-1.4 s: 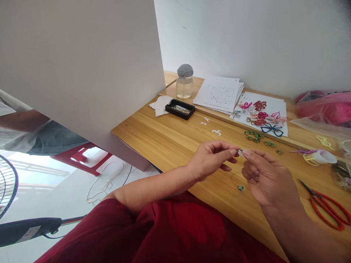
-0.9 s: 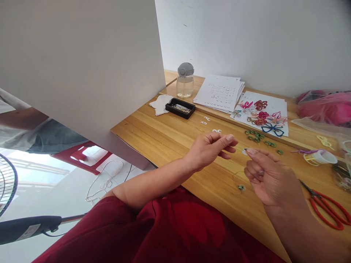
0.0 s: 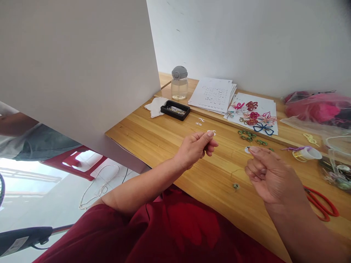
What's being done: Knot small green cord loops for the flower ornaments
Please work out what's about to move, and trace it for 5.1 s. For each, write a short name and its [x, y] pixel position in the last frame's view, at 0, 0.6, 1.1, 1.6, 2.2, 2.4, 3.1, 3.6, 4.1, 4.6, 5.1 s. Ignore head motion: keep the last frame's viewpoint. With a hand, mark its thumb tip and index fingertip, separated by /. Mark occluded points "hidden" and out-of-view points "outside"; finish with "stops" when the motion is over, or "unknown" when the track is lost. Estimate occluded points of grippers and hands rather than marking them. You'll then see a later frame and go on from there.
small green cord loop with trailing thread: [248, 150] [253, 156] [267, 166] [249, 169] [243, 161] [243, 154] [243, 138] [245, 141] [243, 145] [244, 146] [240, 147]
left hand: [217, 129]/[214, 146] [260, 164]/[246, 158] [265, 159]/[254, 159] [265, 189]/[243, 169] [235, 134]/[234, 146] [230, 131]/[227, 138] [238, 112]/[232, 131] [238, 119]/[237, 132] [252, 146]/[241, 147] [254, 141]/[241, 144] [240, 131]/[235, 140]
right hand: [248, 147]/[260, 160] [254, 154]/[266, 167] [268, 163]/[271, 168] [250, 168]/[256, 174] [241, 158]/[248, 164] [242, 151]/[247, 157] [245, 135]/[244, 140] [248, 137]/[247, 142] [244, 143]/[243, 148] stops

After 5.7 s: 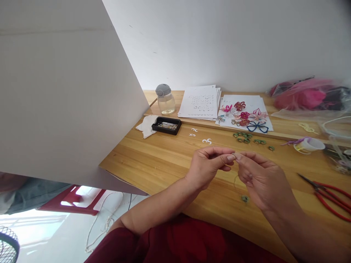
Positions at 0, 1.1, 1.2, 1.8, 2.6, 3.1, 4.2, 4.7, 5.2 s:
small green cord loop with trailing thread: [235, 155] [231, 158] [230, 158] [234, 160] [226, 157] [230, 167] [224, 156] [224, 157] [224, 160]
left hand: [239, 155]/[232, 153] [232, 155]/[228, 159] [232, 155]/[227, 159] [236, 157]/[229, 161] [226, 153]/[223, 157] [240, 171]/[229, 168] [232, 156]/[222, 158] [229, 154]/[221, 157] [228, 158]/[220, 160]
right hand: [233, 153]/[235, 156] [233, 163]/[230, 159] [232, 164]/[229, 159] [236, 162]/[236, 166] [230, 165]/[229, 166] [234, 158]/[232, 159] [225, 155]/[227, 155] [223, 163]/[225, 159] [227, 164]/[225, 161]

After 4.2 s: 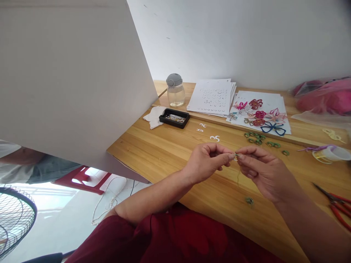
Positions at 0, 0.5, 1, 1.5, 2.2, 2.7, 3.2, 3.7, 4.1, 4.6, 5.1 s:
small green cord loop with trailing thread: [235, 155] [235, 156] [234, 159] [234, 158] [238, 160] [235, 160] [236, 164] [238, 163] [233, 158] [237, 165] [238, 166]
left hand: [245, 156]/[232, 157] [243, 154]/[231, 156] [240, 158]/[230, 159] [235, 158]/[231, 158] [250, 166]/[234, 163] [246, 161]/[232, 160] [244, 169]/[233, 165] [249, 167]/[234, 163] [242, 160]/[228, 159] [249, 171]/[233, 166] [247, 171]/[232, 165]
right hand: [236, 155]/[238, 155] [233, 162]/[235, 158] [237, 164]/[234, 161] [242, 169]/[235, 165] [238, 159]/[239, 160] [234, 163]/[234, 164] [244, 166]/[235, 164] [235, 160]/[237, 163] [235, 165]/[234, 165] [246, 159]/[240, 160] [237, 156]/[238, 158]

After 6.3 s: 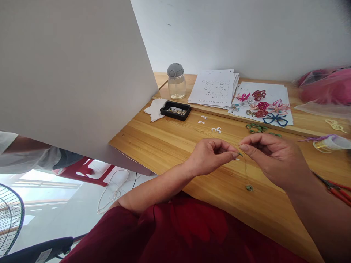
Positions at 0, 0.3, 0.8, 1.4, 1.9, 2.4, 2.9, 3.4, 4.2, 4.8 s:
small green cord loop with trailing thread: [240, 154] [238, 152] [234, 148] [236, 147] [235, 145] [235, 148] [239, 153] [233, 143] [238, 152] [232, 145]
left hand: [250, 158]/[234, 155] [247, 155]/[233, 153] [240, 146]/[229, 148] [246, 148]/[234, 148] [242, 144]/[231, 146] [236, 147]/[231, 148] [249, 156]/[233, 153] [241, 142]/[228, 144] [249, 159]/[233, 155] [240, 145]/[227, 146]
right hand: [237, 143]/[238, 147] [236, 149]/[236, 153] [234, 150]/[234, 150] [235, 144]/[241, 148] [236, 148]/[235, 148] [239, 154]/[234, 151] [240, 144]/[240, 146] [235, 148]/[232, 146] [240, 145]/[237, 146] [234, 151]/[233, 151]

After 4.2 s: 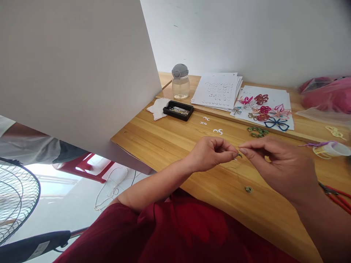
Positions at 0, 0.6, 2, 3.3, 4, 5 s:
small green cord loop with trailing thread: [240, 153] [234, 147] [234, 147] [239, 155] [240, 152] [239, 150]
left hand: [251, 160]/[234, 155] [242, 146]/[228, 147] [243, 148]/[229, 147] [248, 160]/[235, 156] [249, 156]/[234, 151] [246, 152]/[237, 150]
right hand: [242, 146]/[239, 147] [236, 152]/[234, 152] [235, 152]/[233, 151] [243, 149]/[240, 149] [238, 151]/[240, 155] [240, 149]/[243, 152]

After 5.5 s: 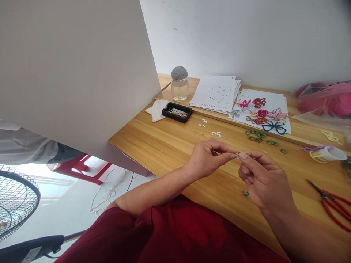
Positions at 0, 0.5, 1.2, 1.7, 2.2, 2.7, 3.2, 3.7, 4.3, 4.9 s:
small green cord loop with trailing thread: [238, 154] [239, 156] [238, 158] [243, 170] [248, 175] [243, 165] [240, 165] [245, 174] [239, 164] [234, 159]
left hand: [244, 156]/[238, 154] [249, 157]/[235, 157] [244, 156]/[230, 157] [253, 173]/[234, 167] [265, 183]/[240, 172] [255, 167]/[234, 162] [254, 169]/[232, 163] [258, 182]/[237, 172] [249, 167]/[232, 162] [246, 162]/[228, 158]
right hand: [238, 152]/[242, 156] [238, 155]/[242, 159] [240, 167]/[236, 165] [252, 166]/[250, 167] [247, 164]/[249, 165] [242, 171]/[242, 174] [242, 176]/[237, 176] [246, 162]/[245, 164] [238, 167]/[242, 172] [238, 168]/[236, 167]

